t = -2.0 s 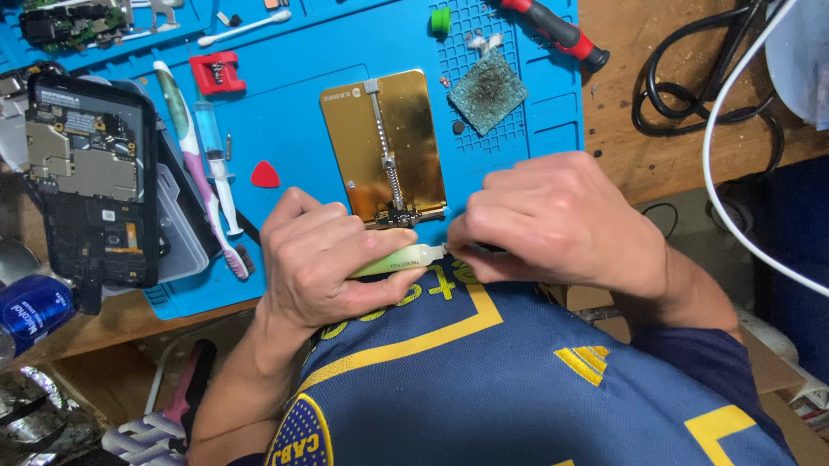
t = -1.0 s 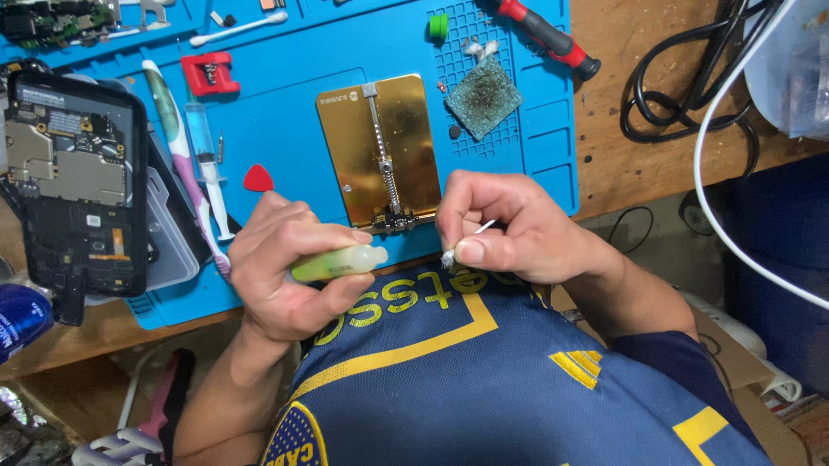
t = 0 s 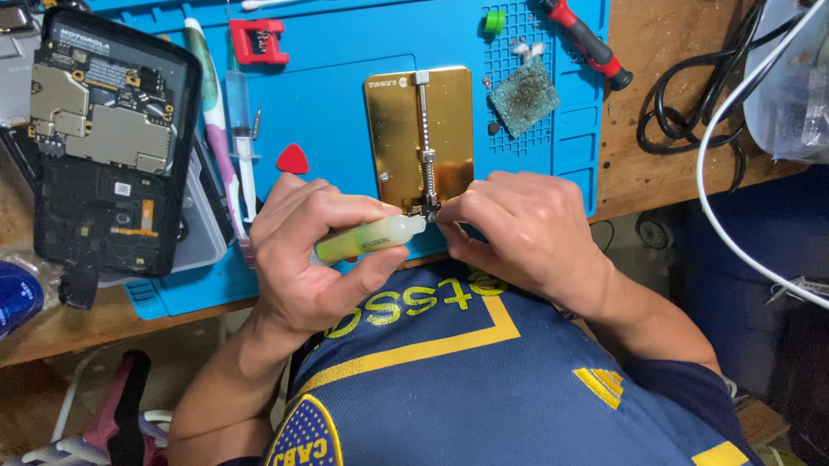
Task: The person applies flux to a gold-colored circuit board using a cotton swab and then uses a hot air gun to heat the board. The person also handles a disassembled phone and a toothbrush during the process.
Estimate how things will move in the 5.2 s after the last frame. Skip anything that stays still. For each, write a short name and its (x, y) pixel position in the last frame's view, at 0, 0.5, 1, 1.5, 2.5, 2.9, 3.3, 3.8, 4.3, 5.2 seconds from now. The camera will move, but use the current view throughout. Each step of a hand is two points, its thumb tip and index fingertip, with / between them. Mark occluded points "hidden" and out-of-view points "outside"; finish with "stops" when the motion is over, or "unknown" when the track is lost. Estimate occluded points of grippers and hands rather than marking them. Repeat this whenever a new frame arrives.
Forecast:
flux syringe tube with green label: (368, 238) (369, 236) (371, 233) (374, 229) (397, 223) (403, 217) (408, 224) (402, 335) (353, 403) outside
white cotton swab: (451, 221) (450, 219) (467, 217) (470, 215) (512, 150) (499, 142) stops
pink and white toothbrush: (218, 140) (218, 140) (218, 140) (218, 140) (218, 140) (218, 140) (218, 140) (218, 140) (218, 140) (233, 161)
left hand: (404, 243)/(387, 218) (406, 243)/(388, 215) (409, 240)/(387, 213) (405, 239)/(389, 209) (420, 240)/(404, 197) (417, 232)/(404, 185) (413, 242)/(405, 194) (436, 338)/(436, 307) (362, 399)/(375, 364) outside
right hand: (446, 213)/(454, 220) (450, 211)/(458, 223) (460, 210)/(469, 218) (461, 209)/(468, 217) (518, 158)/(520, 144) (568, 128)/(557, 127) (653, 126)/(639, 136) (445, 208)/(442, 209) (274, 232)/(216, 241) (237, 272)/(259, 247)

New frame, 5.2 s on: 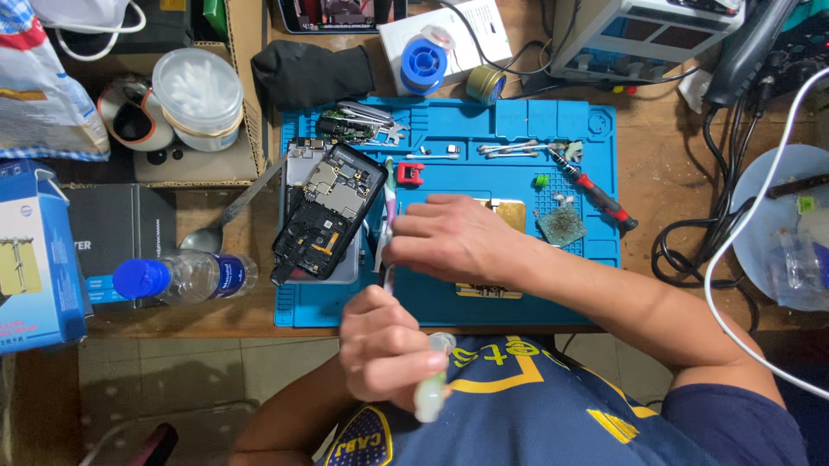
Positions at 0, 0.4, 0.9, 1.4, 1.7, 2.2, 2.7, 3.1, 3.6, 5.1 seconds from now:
flux syringe tube with green label: (433, 381) (423, 259) (498, 239) (535, 263) (538, 265) (542, 270) (543, 273) (432, 249) (462, 252) (490, 275)
white cotton swab: (542, 240) (542, 240) (542, 240) (542, 240) (542, 240) (542, 240) (542, 240) (542, 240) (542, 240) (563, 275)
pink and white toothbrush: (387, 220) (575, 212) (617, 247) (617, 272) (612, 275) (620, 278) (619, 270) (630, 219) (610, 204) (608, 208)
left hand: (443, 396)/(439, 361) (416, 280)/(419, 243) (491, 254)/(489, 225) (533, 276)/(554, 241) (543, 277)/(560, 245) (548, 282)/(570, 251) (562, 297)/(576, 256) (457, 262)/(457, 253) (470, 259)/(479, 251) (509, 286)/(505, 256)
right hand: (392, 260)/(401, 255) (600, 229)/(608, 227) (680, 245)/(667, 239) (600, 279)/(597, 261) (602, 281)/(598, 269) (609, 286)/(609, 273) (618, 275)/(611, 265) (605, 241)/(616, 227) (606, 220)/(620, 207) (551, 276)/(546, 271)

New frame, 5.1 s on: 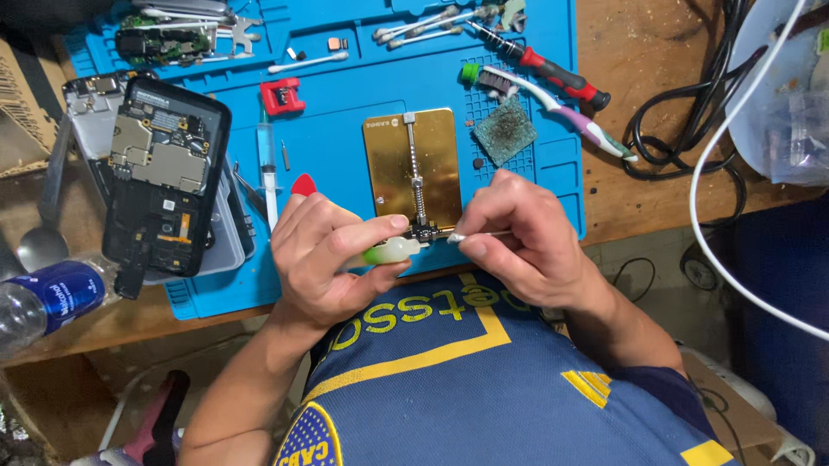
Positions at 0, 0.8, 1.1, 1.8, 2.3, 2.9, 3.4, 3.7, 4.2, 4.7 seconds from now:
flux syringe tube with green label: (385, 252) (392, 254) (393, 251) (388, 248) (391, 250) (393, 252) (363, 241) (344, 238) stops
white cotton swab: (482, 236) (470, 239) (465, 239) (469, 234) (441, 247) (436, 252) (459, 243) (459, 235) stops
left hand: (411, 264)/(405, 220) (413, 259)/(408, 221) (414, 257)/(409, 219) (410, 254)/(405, 217) (414, 257)/(406, 220) (413, 260)/(409, 223) (399, 250)/(391, 216) (385, 243)/(374, 213) (383, 244)/(371, 211) (370, 239)/(366, 215)
right hand: (465, 240)/(461, 231) (455, 240)/(449, 237) (454, 239)/(449, 238) (454, 238)/(450, 233) (439, 254)/(443, 240) (433, 259)/(436, 243) (447, 243)/(440, 244) (455, 227)/(452, 233) (449, 235)/(450, 236) (449, 234)/(458, 234)

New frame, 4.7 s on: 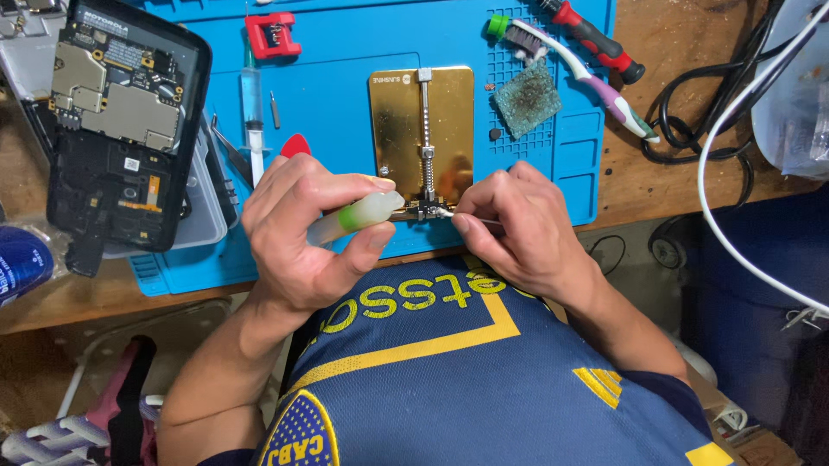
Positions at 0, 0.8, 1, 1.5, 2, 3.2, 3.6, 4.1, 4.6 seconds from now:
flux syringe tube with green label: (355, 216) (356, 218) (356, 219) (356, 219) (357, 219) (363, 204) (378, 196) (341, 118) (402, 223)
white cotton swab: (474, 217) (473, 214) (468, 220) (465, 219) (463, 223) (533, 169) (521, 159) (514, 152) hidden
black disassembled phone with circuit board: (128, 126) (128, 126) (128, 126) (128, 126) (128, 126) (128, 126) (128, 126) (128, 126) (210, 124)
left hand: (387, 221)/(378, 191) (385, 224)/(377, 193) (387, 225)/(379, 193) (388, 226)/(379, 194) (388, 226)/(379, 195) (384, 227)/(395, 184) (397, 201)/(404, 158) (373, 119)/(365, 59) (421, 220)/(398, 203)
right hand: (460, 214)/(471, 214) (461, 210)/(479, 212) (449, 218)/(465, 219) (455, 207)/(462, 221) (454, 213)/(459, 227) (517, 183)/(507, 175) (499, 181)/(500, 161) (488, 181)/(492, 132) (469, 184)/(461, 153)

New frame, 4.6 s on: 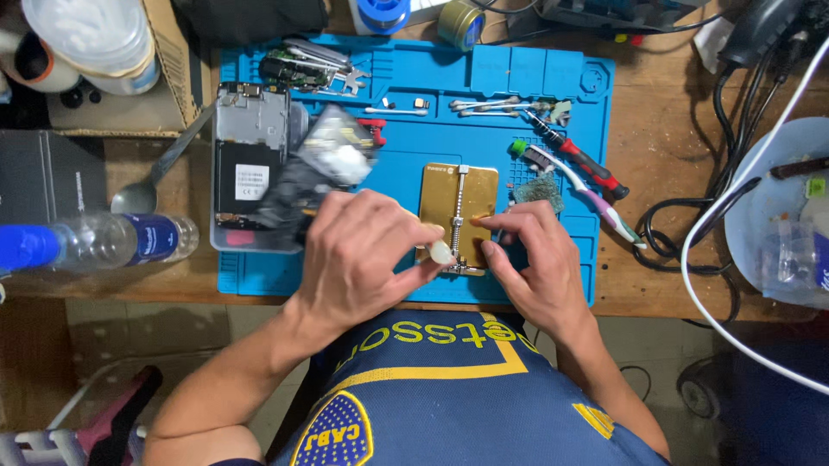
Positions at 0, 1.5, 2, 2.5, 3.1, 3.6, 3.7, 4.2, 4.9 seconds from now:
flux syringe tube with green label: (435, 251) (497, 236) (490, 235) (487, 235) (485, 237) (484, 237) (484, 237) (487, 231) (442, 208)
black disassembled phone with circuit board: (317, 175) (389, 181) (378, 177) (370, 178) (372, 179) (378, 178) (380, 176) (385, 182) (412, 207)
left hand: (449, 253)/(435, 236) (430, 205)/(400, 103) (408, 194)/(411, 137) (404, 199)/(398, 130) (380, 203)/(399, 128) (395, 207)/(402, 129) (381, 203)/(402, 130) (380, 207)/(402, 108) (424, 245)/(424, 164)
right hand: (487, 241)/(484, 218) (487, 255)/(501, 239) (482, 255)/(494, 239) (480, 255)/(492, 237) (479, 256)/(490, 240) (477, 256)/(489, 240) (477, 256)/(489, 240) (478, 250)/(486, 232) (440, 228)/(444, 219)

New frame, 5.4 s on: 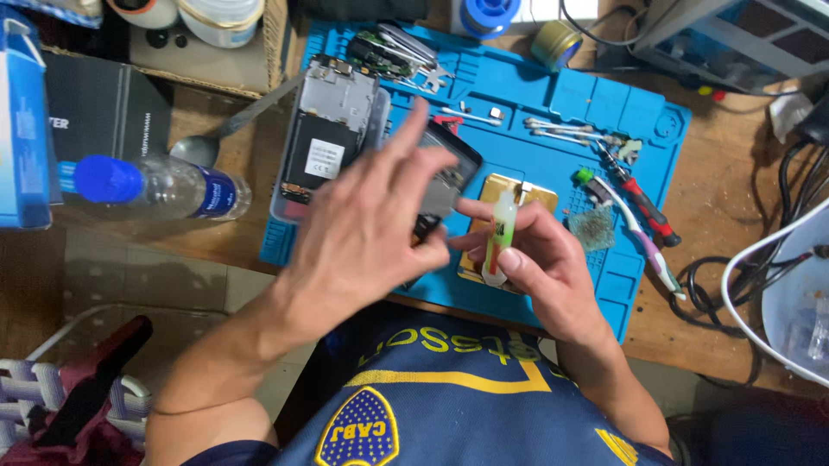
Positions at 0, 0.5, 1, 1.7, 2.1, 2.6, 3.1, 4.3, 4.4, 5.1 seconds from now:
flux syringe tube with green label: (500, 236) (478, 241) (471, 245) (467, 250) (467, 252) (551, 269) (591, 261) (539, 248) (554, 242) (762, 155)
black disassembled phone with circuit board: (421, 188) (319, 126) (348, 146) (335, 140) (342, 140) (336, 138) stops
left hand: (438, 232)/(447, 165) (347, 145)/(317, 69) (373, 180)/(350, 78) (355, 163)/(346, 55) (362, 160)/(358, 66) (427, 242)/(417, 219) (428, 229)/(459, 234) (384, 167)/(380, 157) (418, 212)/(429, 213) (531, 309)/(546, 309)
right hand: (502, 253)/(491, 241) (480, 256)/(475, 245) (473, 258)/(463, 241) (466, 260)/(460, 247) (466, 262)/(460, 251) (549, 287)/(545, 262) (583, 273)/(593, 256) (535, 263)/(540, 252) (547, 255)/(558, 246) (752, 166)/(778, 162)

